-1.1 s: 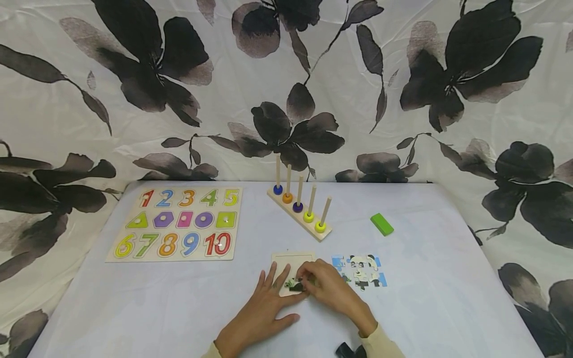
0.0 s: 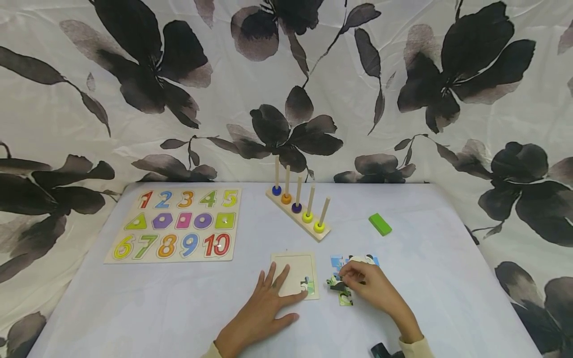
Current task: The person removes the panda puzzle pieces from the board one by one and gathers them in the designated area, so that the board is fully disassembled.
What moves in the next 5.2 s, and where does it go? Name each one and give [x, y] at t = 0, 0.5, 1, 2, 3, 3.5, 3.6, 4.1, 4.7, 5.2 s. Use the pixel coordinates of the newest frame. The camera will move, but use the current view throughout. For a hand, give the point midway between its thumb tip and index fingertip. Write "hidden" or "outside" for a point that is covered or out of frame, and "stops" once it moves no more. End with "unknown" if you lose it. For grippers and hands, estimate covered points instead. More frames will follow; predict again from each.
black and white panda body puzzle piece: [337, 284] [355, 292] [363, 296] [365, 298] stops
right hand: [331, 277] [350, 284] [357, 289] [357, 290] [358, 287] [343, 273] [336, 270] [300, 279] stops

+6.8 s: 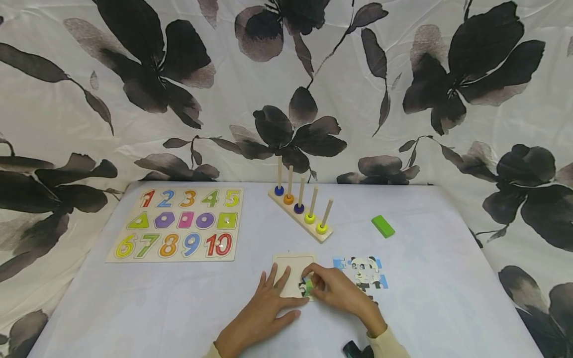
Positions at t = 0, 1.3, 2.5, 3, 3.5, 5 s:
green corner panda puzzle piece: [306, 286] [340, 280] [368, 286] [382, 292] [387, 298] [387, 300]
right hand: [298, 283] [329, 272] [360, 280] [371, 286] [376, 290] [375, 292]

